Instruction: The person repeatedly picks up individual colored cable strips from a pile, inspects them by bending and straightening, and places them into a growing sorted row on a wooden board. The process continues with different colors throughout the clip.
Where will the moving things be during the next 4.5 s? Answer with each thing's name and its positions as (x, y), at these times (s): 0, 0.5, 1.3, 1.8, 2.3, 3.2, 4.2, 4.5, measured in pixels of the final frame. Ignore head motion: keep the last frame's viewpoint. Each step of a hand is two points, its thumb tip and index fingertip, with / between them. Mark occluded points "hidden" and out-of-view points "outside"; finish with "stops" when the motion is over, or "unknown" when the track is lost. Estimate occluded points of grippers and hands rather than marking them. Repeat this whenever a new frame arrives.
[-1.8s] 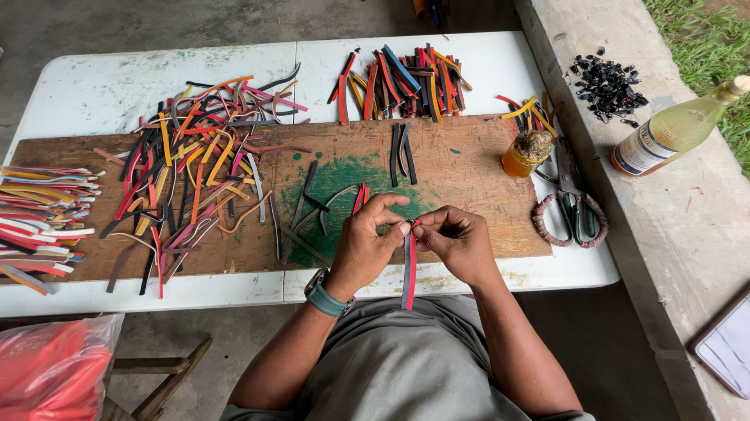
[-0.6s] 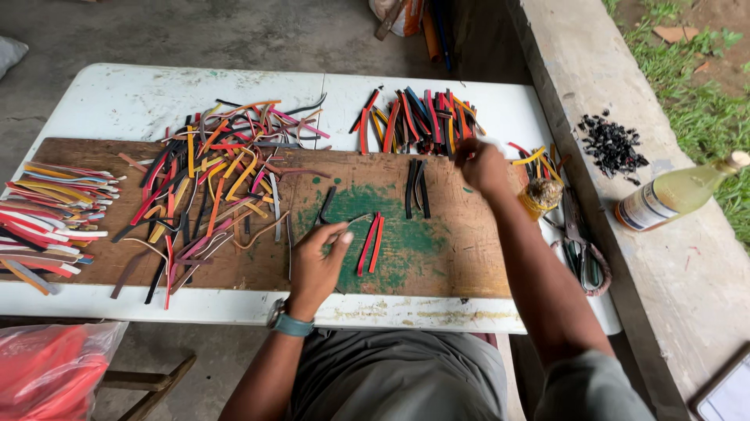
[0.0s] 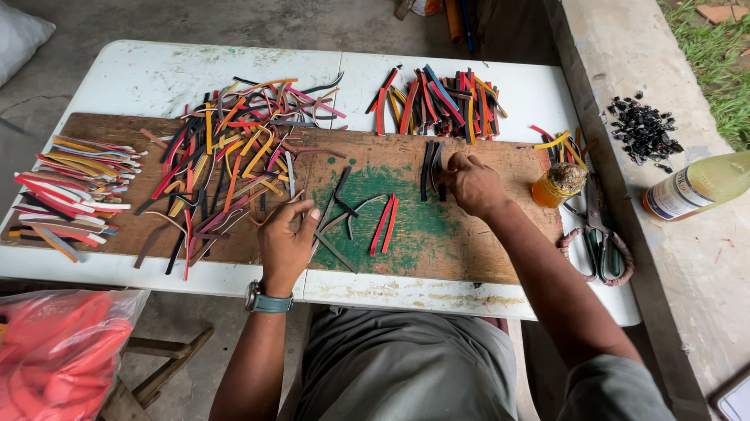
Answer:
black flat strip: (442, 178) (440, 183) (564, 249) (441, 240) (454, 239) (449, 225) stops
red flat strip: (381, 225) (381, 225) (381, 225) (381, 225) (389, 216) (443, 224) (461, 225) (461, 223)
black strip with pale edge: (434, 167) (432, 176) (469, 202) stops
left hand: (316, 211)/(309, 203) (323, 219)/(320, 212) (463, 215)/(476, 194) (438, 214)/(443, 213) (377, 223)/(373, 223) (423, 254)/(435, 217) (427, 266)/(444, 217) (431, 264)/(443, 215)
right hand: (448, 183)/(437, 185) (440, 200)/(442, 198) (570, 200)/(571, 196) (438, 255)/(437, 233) (452, 238)/(444, 230) (441, 259)/(441, 222) (445, 271)/(452, 211) (444, 271)/(452, 209)

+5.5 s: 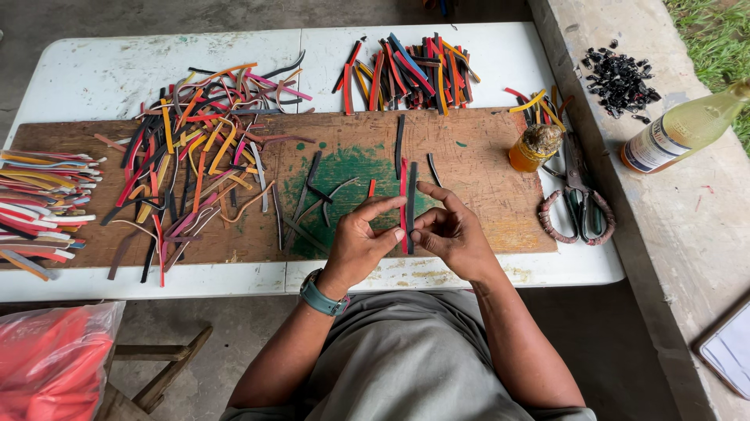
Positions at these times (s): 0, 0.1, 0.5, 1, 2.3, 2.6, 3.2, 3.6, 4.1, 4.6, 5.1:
black flat strip: (411, 208) (409, 210) (409, 214) (411, 227) (409, 232) (417, 228) (412, 229) (407, 240) (416, 242) (415, 248) (419, 254)
red flat strip: (403, 206) (401, 206) (401, 207) (408, 216) (403, 229) (407, 229) (405, 233) (401, 241) (408, 244) (409, 250) (413, 254)
left hand: (402, 232)/(404, 200) (401, 231)/(402, 198) (403, 231)/(403, 201) (403, 231)/(411, 210) (403, 222)/(398, 191) (407, 220)/(397, 194) (403, 226)/(395, 199) (403, 223)/(400, 203) (405, 220)/(395, 196) (408, 224)/(409, 212) (408, 212)/(410, 215)
right hand: (415, 240)/(419, 187) (414, 236)/(420, 189) (414, 234)/(418, 192) (417, 230)/(415, 224) (416, 228)/(417, 227) (420, 222)/(420, 221) (415, 227)/(419, 229) (416, 226)/(416, 222) (420, 220)/(420, 221) (421, 220)/(420, 210) (425, 216)/(425, 210)

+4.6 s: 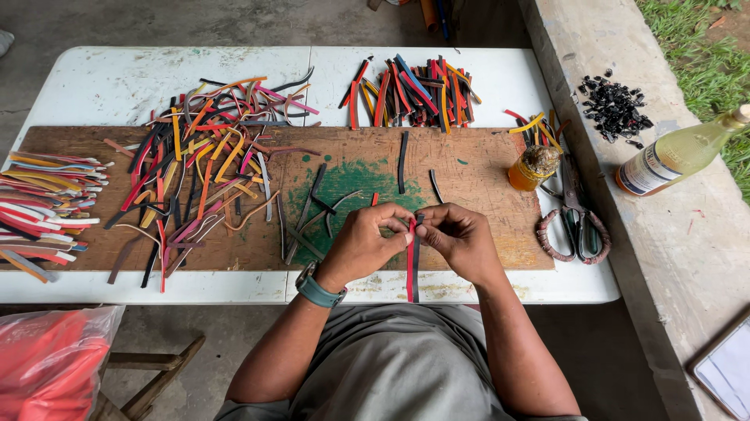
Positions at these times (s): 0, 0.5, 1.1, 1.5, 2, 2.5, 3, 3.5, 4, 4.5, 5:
black flat strip: (416, 257) (420, 263) (417, 265) (425, 241) (433, 225) (430, 215) hidden hidden hidden (432, 227) (435, 234)
red flat strip: (410, 258) (414, 263) (411, 265) (420, 242) (429, 223) (424, 208) hidden hidden hidden (427, 227) (430, 236)
left hand: (409, 233)/(410, 222) (410, 222)/(411, 225) (414, 223)/(410, 225) (409, 207)/(412, 197) (441, 253)/(429, 211) (435, 256)/(431, 253) (435, 264)/(425, 265) (432, 266)/(424, 269) (436, 268)/(425, 265) (427, 213)/(418, 193) (424, 209)/(421, 201)
right hand: (422, 230)/(421, 220) (426, 227)/(426, 220) (422, 229)/(426, 229) (431, 243)/(427, 224) (442, 236)/(449, 218) (431, 227)/(427, 207) (429, 219)/(425, 198) (424, 216)/(420, 194) (420, 216)/(418, 193) (437, 271)/(439, 238) (455, 296)/(455, 276)

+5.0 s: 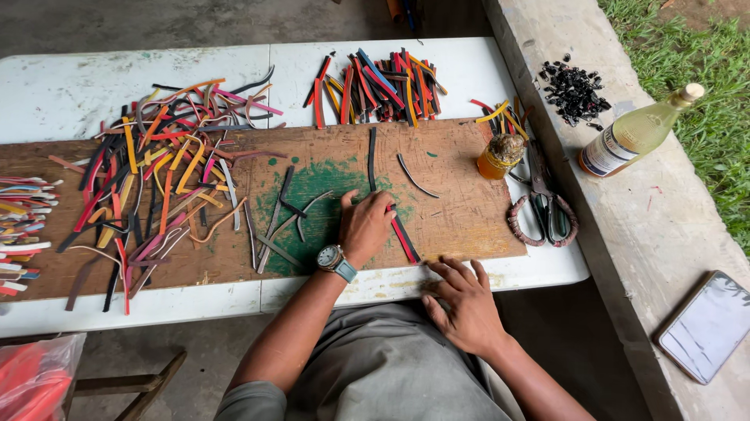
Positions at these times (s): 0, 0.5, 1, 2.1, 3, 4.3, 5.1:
black flat strip: (405, 236) (400, 210) (404, 52) (365, 97) stops
red flat strip: (401, 237) (396, 211) (399, 53) (369, 97) stops
black strip with pale edge: (412, 180) (412, 180) (412, 180) (332, 231) (306, 217) (367, 231) (361, 224)
orange-red flat strip: (318, 227) (318, 227) (318, 227) (318, 227) (317, 245) (345, 246) (340, 235)
left hand: (394, 211)/(390, 203) (382, 182)/(378, 176) (335, 178)/(328, 159) (342, 241)/(341, 225) (320, 241)/(320, 224) (369, 259)/(375, 212) (369, 249)/(366, 203)
right hand: (428, 298)/(427, 277) (409, 239)/(404, 229) (422, 79)/(425, 80) (370, 223)/(357, 212) (355, 223)/(350, 221) (386, 256)/(382, 226) (384, 255)/(385, 228)

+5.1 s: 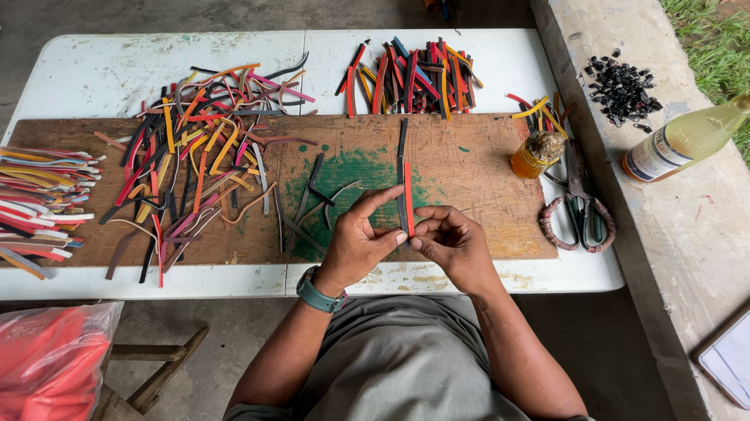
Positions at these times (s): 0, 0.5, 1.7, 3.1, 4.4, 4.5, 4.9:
black strip with pale edge: (402, 205) (404, 197) (398, 199) (409, 220) (418, 226) (418, 229) (417, 239)
orange-red flat strip: (409, 201) (420, 197) (413, 202) (415, 222) (424, 229) (424, 232) (423, 243)
left hand: (403, 233)/(404, 186) (404, 234)/(399, 183) (400, 234)/(397, 185) (406, 231)/(411, 206) (415, 222)/(418, 210) (416, 225)/(415, 212) (415, 225)/(414, 199)
right hand: (416, 241)/(419, 213) (423, 240)/(428, 214) (417, 242)/(424, 221) (417, 237)/(418, 240) (427, 227)/(427, 229) stops

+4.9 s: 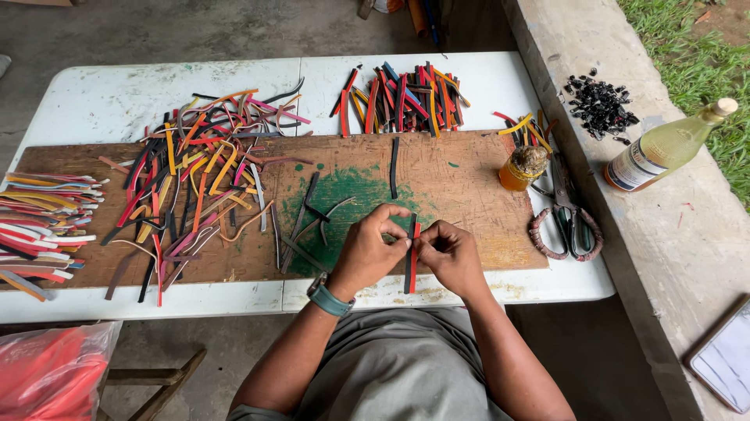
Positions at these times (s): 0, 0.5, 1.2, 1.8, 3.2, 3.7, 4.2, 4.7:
black strip with pale edge: (409, 253) (413, 262) (419, 272) (431, 86) hidden hidden hidden hidden
orange-red flat strip: (415, 256) (419, 265) (424, 274) (438, 90) hidden hidden hidden hidden
long black strip: (394, 167) (394, 167) (394, 167) (394, 167) (264, 224) (344, 256) (343, 247) (343, 247)
curved gray strip: (332, 208) (332, 208) (332, 208) hidden (327, 214) (419, 208) (434, 199) (410, 209)
straight gray strip: (304, 255) (304, 255) (304, 255) (304, 255) (304, 255) (338, 214) (408, 230) (379, 231)
left hand: (407, 239)/(405, 214) (411, 233)/(402, 219) (409, 240)/(407, 225) (351, 207)/(354, 193) (262, 241)/(262, 230) (333, 230)/(330, 221) (407, 258)/(412, 242) (397, 256)/(394, 231)
right hand: (416, 243)/(418, 246) (426, 237)/(427, 232) (417, 247)/(419, 243) (442, 100)/(441, 99) (350, 207)/(346, 198) (434, 219)/(430, 217) (444, 219)/(439, 209) (427, 230)/(430, 218)

